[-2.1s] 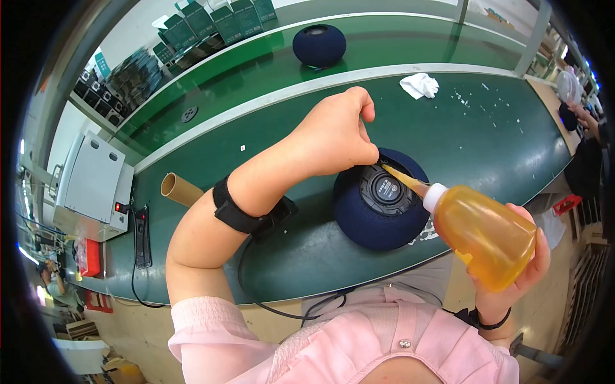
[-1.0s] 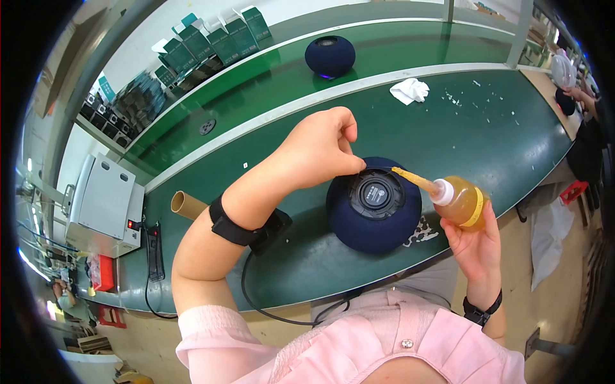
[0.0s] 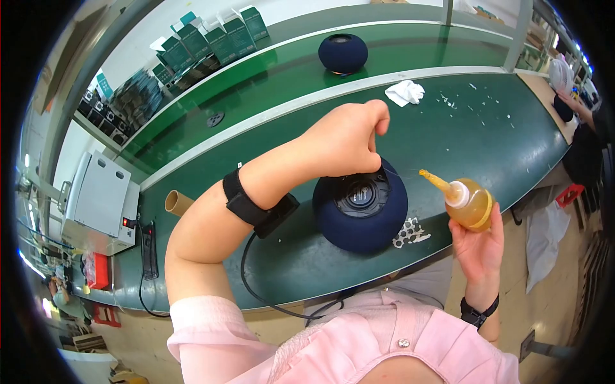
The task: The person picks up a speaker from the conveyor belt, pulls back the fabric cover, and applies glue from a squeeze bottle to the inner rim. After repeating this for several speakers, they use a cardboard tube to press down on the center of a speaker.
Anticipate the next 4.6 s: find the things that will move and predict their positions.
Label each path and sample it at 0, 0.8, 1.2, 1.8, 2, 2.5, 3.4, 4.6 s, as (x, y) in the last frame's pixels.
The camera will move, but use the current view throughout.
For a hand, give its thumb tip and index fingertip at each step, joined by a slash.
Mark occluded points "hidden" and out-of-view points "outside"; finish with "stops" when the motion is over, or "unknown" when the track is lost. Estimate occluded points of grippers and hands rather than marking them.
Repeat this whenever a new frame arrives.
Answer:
amber glue squeeze bottle: (467, 203) (471, 204) (451, 233) (445, 245) (452, 249) (472, 255) (491, 251) (517, 163)
round navy fabric speaker: (360, 204) (364, 214) (363, 214) (363, 213) (364, 213) (377, 213) (463, 153) (463, 153)
round navy fabric speaker: (343, 54) (343, 54) (343, 54) (343, 54) (343, 54) (343, 54) (395, 42) (454, 38)
left hand: (372, 156)/(374, 135) (336, 165)/(331, 144) (336, 167)/(329, 146) (332, 170)/(326, 149) (335, 172)/(327, 150) (350, 167)/(339, 147) (380, 57)/(374, 46) (464, 153)/(445, 105)
right hand: (496, 201)/(469, 191) (496, 238)/(519, 185) (453, 277)/(516, 220) (508, 254)/(488, 222) (521, 256)/(490, 227) (516, 284)/(511, 234) (533, 267)/(526, 219) (538, 171)/(521, 159)

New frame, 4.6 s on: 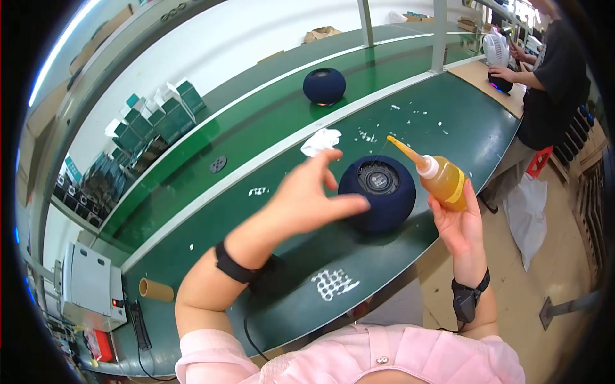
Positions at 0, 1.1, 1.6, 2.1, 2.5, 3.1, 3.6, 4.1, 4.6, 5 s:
amber glue squeeze bottle: (442, 180) (446, 166) (447, 162) (455, 164) (467, 165) (471, 169) (472, 170) (433, 191) (408, 216) (428, 208)
round navy fabric speaker: (324, 86) (337, 80) (242, 167) (238, 263) stops
left hand: (357, 206)/(334, 159) (336, 95)/(333, 75) (237, 192)/(225, 151) (210, 248)/(193, 205) (361, 142)/(359, 137) (375, 158)/(378, 154) (374, 150)/(375, 147) stops
right hand: (469, 180)/(447, 174) (470, 157)/(448, 155) (473, 158)/(452, 154) (482, 163)/(464, 158) (494, 166)/(476, 158) (497, 170)/(479, 162) (494, 174)/(492, 161) (435, 214)/(475, 171) (415, 248)/(405, 246) (443, 228)/(454, 194)

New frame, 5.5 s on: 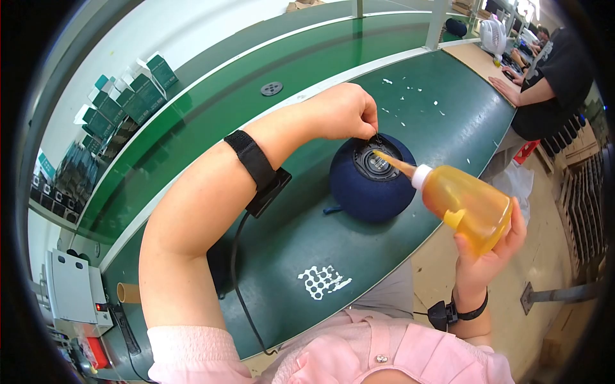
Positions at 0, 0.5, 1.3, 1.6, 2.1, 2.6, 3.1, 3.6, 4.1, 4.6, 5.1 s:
amber glue squeeze bottle: (462, 204) (452, 192) (468, 198) (464, 214) (487, 214) (489, 208) (461, 212) (412, 221) (393, 225) (406, 217) (407, 223)
round navy fabric speaker: (372, 178) (375, 181) (391, 204) (391, 204) (429, 127) (496, 77) stops
round navy fabric speaker: (220, 264) (220, 264) (220, 264) (220, 264) (220, 264) (220, 264) (220, 264) (183, 270) (233, 267) (256, 273) (255, 274)
left hand: (369, 133)/(368, 129) (373, 135)/(378, 128) (183, 80)/(229, 38) (334, 226)/(313, 207) (413, 125)/(386, 117) (487, 121)/(464, 109) (138, 315)/(114, 261) (178, 279)/(146, 239) (220, 279)/(194, 238) (240, 252)/(246, 241) (232, 245)/(249, 231)
right hand: (455, 235)/(514, 201) (480, 201)/(461, 188) (487, 203)/(455, 199) (482, 218)/(452, 217) (500, 220)/(477, 215) (501, 216)/(478, 209) (482, 217)/(452, 215) (438, 221)/(401, 223) (423, 224)/(381, 230) (441, 221)/(399, 222) (443, 222)/(402, 222)

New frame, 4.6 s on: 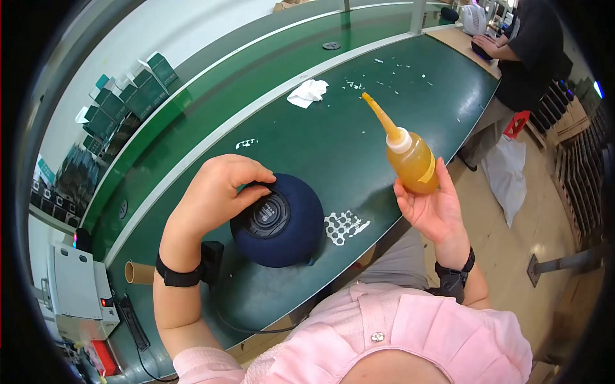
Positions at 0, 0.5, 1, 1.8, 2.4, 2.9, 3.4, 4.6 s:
amber glue squeeze bottle: (410, 158) (413, 162) (415, 162) (384, 171) (373, 196) (382, 200) (384, 184) (418, 171)
left hand: (263, 193)/(270, 180) (255, 186)/(274, 166) (238, 174)/(226, 154) (243, 187)/(232, 167) (242, 184)/(230, 164) (242, 184)/(230, 164) (242, 184)/(230, 165) (276, 173)/(270, 152)
right hand: (442, 159)/(405, 164) (444, 157)/(408, 162) (451, 155)/(411, 151) (415, 186)/(424, 139) (374, 240)/(438, 154) (384, 241)/(442, 159) (399, 214)/(429, 155) (452, 164)/(415, 155)

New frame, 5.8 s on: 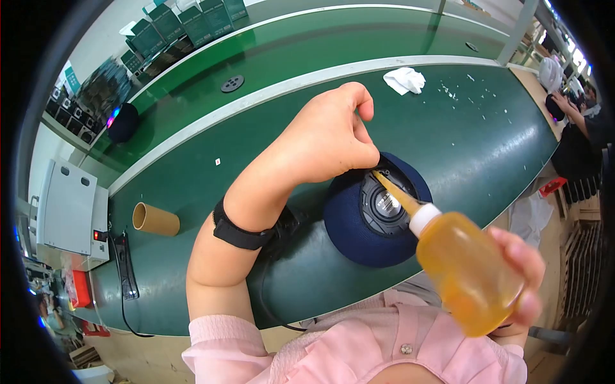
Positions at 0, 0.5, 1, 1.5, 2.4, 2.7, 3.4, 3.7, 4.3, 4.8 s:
amber glue squeeze bottle: (465, 267) (436, 287) (444, 290) (484, 268) (494, 210) (482, 207) (488, 208) (504, 225) (496, 253) (494, 268)
round navy fabric speaker: (377, 209) (380, 209) (382, 209) (383, 212) (376, 230) (377, 232) (368, 236) (371, 238) (369, 244) (369, 243)
left hand: (364, 151)/(361, 122) (362, 152)/(359, 121) (364, 155)/(360, 122) (363, 156)/(360, 125) (346, 195)/(339, 157) (379, 180)/(384, 153) (361, 173)/(361, 139) (350, 177)/(337, 144) (345, 188)/(333, 156) (347, 189)/(336, 156)
right hand: (517, 304)/(517, 245) (441, 319)/(435, 361) (440, 320)/(449, 364) (549, 287)/(528, 239) (525, 228)/(511, 198) (514, 215)/(492, 192) (520, 218)/(500, 193) (534, 259)/(532, 211) (501, 306)/(552, 236) (481, 321)/(554, 251)

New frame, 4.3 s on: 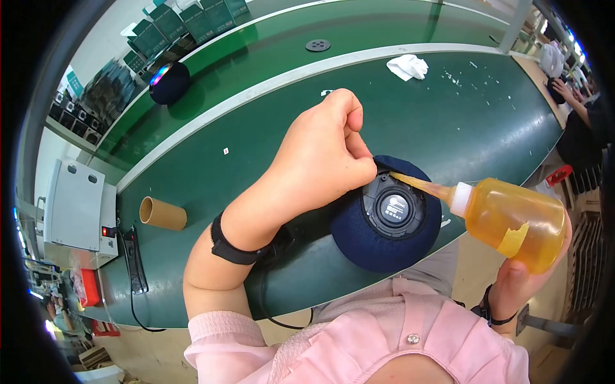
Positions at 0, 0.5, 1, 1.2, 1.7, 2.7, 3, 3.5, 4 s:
amber glue squeeze bottle: (507, 221) (508, 236) (507, 238) (507, 240) (497, 259) (491, 275) (477, 285) (469, 294) (504, 266)
round navy fabric speaker: (385, 214) (386, 213) (386, 214) (388, 215) (393, 215) (395, 218) (396, 217) (397, 216) (406, 212)
left hand: (360, 160)/(348, 129) (362, 161)/(350, 130) (361, 162)/(350, 131) (362, 163)/(353, 132) (360, 172)/(346, 144) (398, 155)/(411, 125) (397, 155)/(405, 123) (397, 155)/(403, 123) (383, 157)/(377, 125)
right hand: (518, 269)/(559, 206) (500, 287)/(563, 219) (497, 286)/(563, 223) (494, 287)/(562, 227) (465, 305)/(559, 252) (532, 328)/(559, 263) (485, 351)/(528, 306) (462, 344)/(484, 364) (508, 327)/(560, 273)

